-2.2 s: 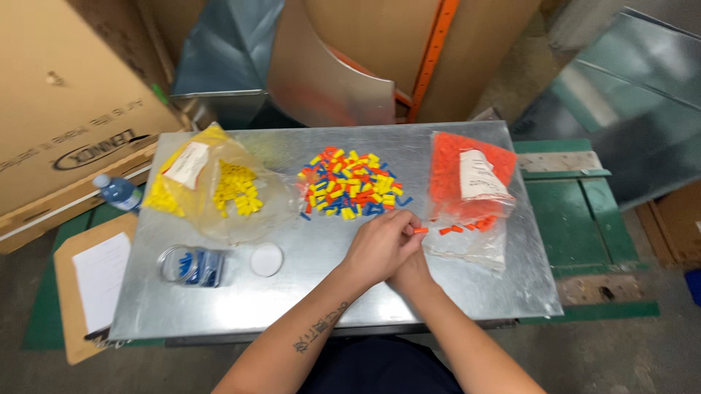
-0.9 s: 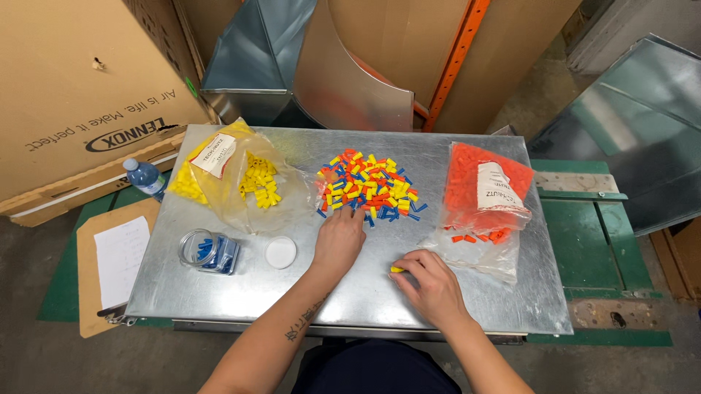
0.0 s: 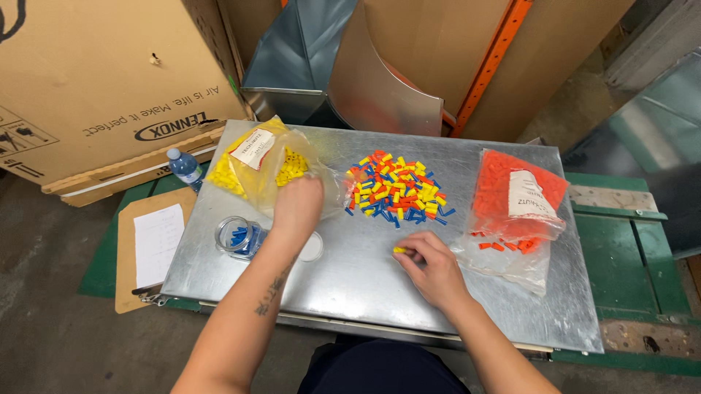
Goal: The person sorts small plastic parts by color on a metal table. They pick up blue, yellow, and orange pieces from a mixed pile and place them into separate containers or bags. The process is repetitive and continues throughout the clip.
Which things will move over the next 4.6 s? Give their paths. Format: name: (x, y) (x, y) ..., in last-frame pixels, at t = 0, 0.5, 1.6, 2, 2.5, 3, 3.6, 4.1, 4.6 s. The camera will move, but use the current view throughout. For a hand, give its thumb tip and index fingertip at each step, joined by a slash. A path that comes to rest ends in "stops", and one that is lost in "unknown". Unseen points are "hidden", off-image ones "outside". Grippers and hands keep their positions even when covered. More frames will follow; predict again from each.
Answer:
blue plastic anchor: hidden hidden hidden (353, 229) (237, 228) hidden hidden hidden hidden
blue plastic anchor: hidden hidden (384, 220) (382, 219) (388, 218) (384, 218) (230, 228) hidden hidden
left hand: (308, 190)/(313, 195) (344, 231)/(346, 225) (348, 214)/(351, 213) (342, 229)/(344, 228) (232, 237)/(231, 232) (227, 240)/(226, 232) (290, 289)/(286, 286) (290, 284)/(291, 275) (359, 220)/(360, 211)
right hand: (395, 253)/(396, 246) (338, 200)/(332, 186) (393, 224)/(396, 222) (382, 222)/(389, 221) (389, 225)/(396, 223) (389, 223)/(396, 220) (235, 230)/(242, 223) (301, 223)/(302, 226) (384, 236)/(386, 231)

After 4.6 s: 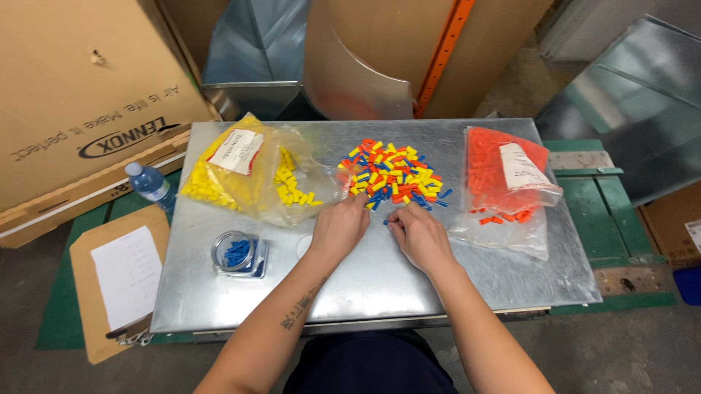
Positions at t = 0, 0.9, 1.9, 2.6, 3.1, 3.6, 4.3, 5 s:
blue plastic anchor: (387, 222) (346, 236) hidden hidden hidden hidden hidden hidden
yellow wire nut: hidden hidden hidden (373, 200) (360, 194) (363, 197) (306, 184) hidden
left hand: (365, 214)/(365, 204) (238, 250)/(230, 247) (351, 223)/(353, 204) (348, 195)/(344, 186) (350, 230)/(343, 230) (335, 196)/(335, 187) (348, 227)/(350, 229) (425, 237)/(421, 233)
right hand: (393, 227)/(394, 221) (351, 237)/(352, 232) (376, 211)/(373, 202) (376, 206)/(373, 198) (365, 198)/(359, 191) (370, 200)/(362, 193) (312, 190)/(304, 181) (431, 248)/(426, 226)

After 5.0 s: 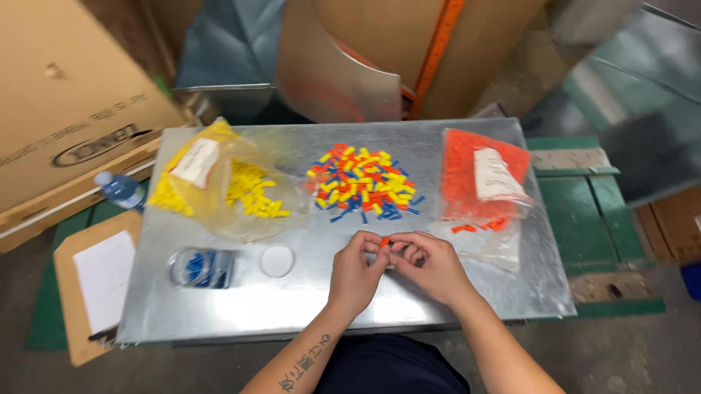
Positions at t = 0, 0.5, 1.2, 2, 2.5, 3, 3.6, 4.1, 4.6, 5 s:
orange wire nut: (384, 242) (483, 240) hidden hidden hidden hidden hidden hidden hidden hidden
blue plastic anchor: hidden hidden (368, 221) (188, 261) hidden hidden hidden hidden hidden hidden
blue plastic anchor: hidden hidden hidden (391, 217) (230, 258) hidden hidden hidden hidden hidden
left hand: (384, 252)/(380, 246) (458, 244)/(453, 236) (376, 224)/(370, 220) (193, 268)/(186, 270) (205, 294)/(205, 296) (293, 289)/(288, 296) (304, 203)/(294, 177) (316, 186)/(309, 182) stops
right hand: (391, 262)/(387, 239) (476, 251)/(482, 233) (430, 251)/(428, 239) (396, 222)/(397, 216) (228, 263)/(230, 252) (228, 255)/(225, 247) (398, 270)/(394, 265) (405, 272)/(401, 264) stops

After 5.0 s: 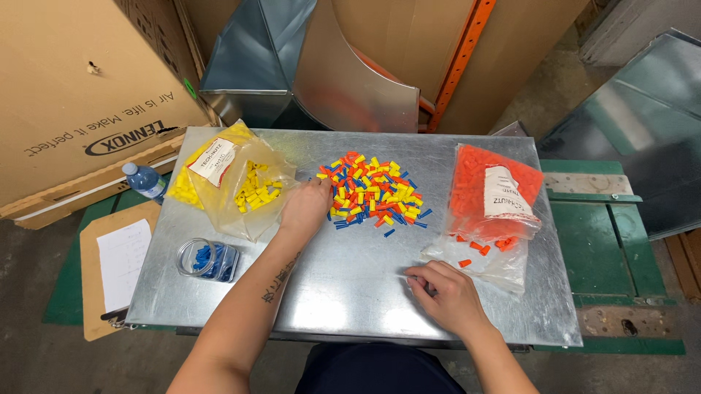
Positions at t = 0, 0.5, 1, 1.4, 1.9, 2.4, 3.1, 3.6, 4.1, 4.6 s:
orange wire nut: hidden (356, 213) (454, 263) (501, 248) hidden hidden hidden hidden hidden hidden
blue plastic anchor: hidden hidden hidden hidden hidden (315, 182) (295, 213) (276, 242) (195, 257) hidden
left hand: (326, 192)/(326, 189) (362, 216)/(360, 215) (455, 271)/(449, 269) (469, 249)/(459, 247) (310, 223)/(308, 221) (299, 198)/(290, 196) (315, 193)/(312, 190) (279, 251)/(273, 246) (200, 252)/(186, 252) (299, 208)/(276, 200)
right hand: (410, 280)/(407, 275) (411, 276)/(407, 263) (454, 279)/(458, 263) (494, 257)/(502, 244) (464, 270)/(467, 259) (437, 273)/(436, 264) (443, 273)/(440, 263) (400, 267)/(397, 256) (387, 248)/(383, 238) (394, 250)/(396, 244)

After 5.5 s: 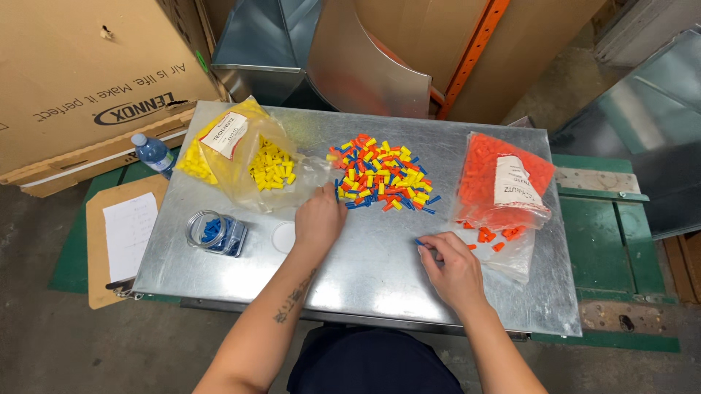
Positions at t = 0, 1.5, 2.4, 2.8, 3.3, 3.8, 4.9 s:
blue plastic anchor: (418, 242) (213, 224) hidden hidden hidden hidden hidden
blue plastic anchor: hidden hidden (353, 207) (352, 215) (209, 216) hidden hidden
blue plastic anchor: hidden hidden (372, 211) (369, 213) (364, 216) (199, 223) hidden
left hand: (340, 206)/(331, 194) (265, 285)/(247, 306) (349, 210)/(345, 203) (350, 219)/(342, 215) (215, 225)/(210, 222) (181, 244)/(180, 241) (334, 192)/(329, 186)
right hand: (423, 249)/(422, 242) (205, 233)/(207, 219) (378, 216)/(377, 211) (380, 201)/(382, 198) (367, 218)/(369, 215) (208, 223)/(205, 218) (378, 199)/(375, 187)

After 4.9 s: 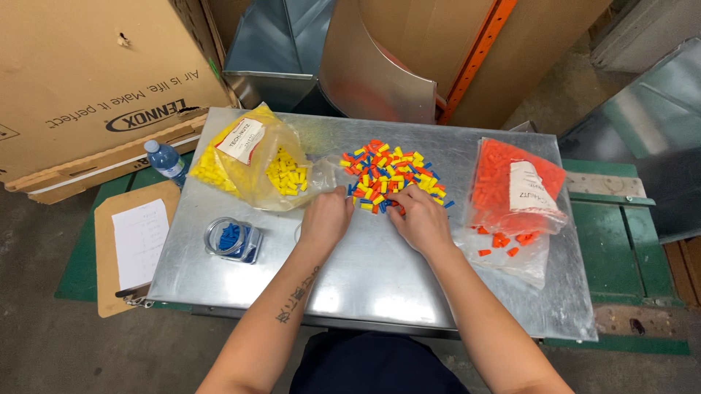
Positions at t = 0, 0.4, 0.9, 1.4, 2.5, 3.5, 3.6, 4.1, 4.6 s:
blue plastic anchor: (349, 189) (342, 191) (330, 195) (213, 240) hidden hidden hidden hidden hidden
left hand: (350, 204)/(343, 197) (348, 189)/(338, 189) (334, 200)/(327, 199) (219, 241)/(216, 240) (256, 286)/(256, 285) (349, 206)/(340, 205) (350, 199)/(340, 201) (353, 200)/(344, 201) (213, 242)/(208, 245)
right hand: (394, 211)/(391, 199) (393, 207)/(391, 198) (396, 211)/(392, 202) (394, 207)/(393, 204) (316, 198)/(313, 193) (407, 239)/(405, 236) (416, 245)/(414, 242) (444, 227)/(445, 220) (426, 210)/(429, 206)

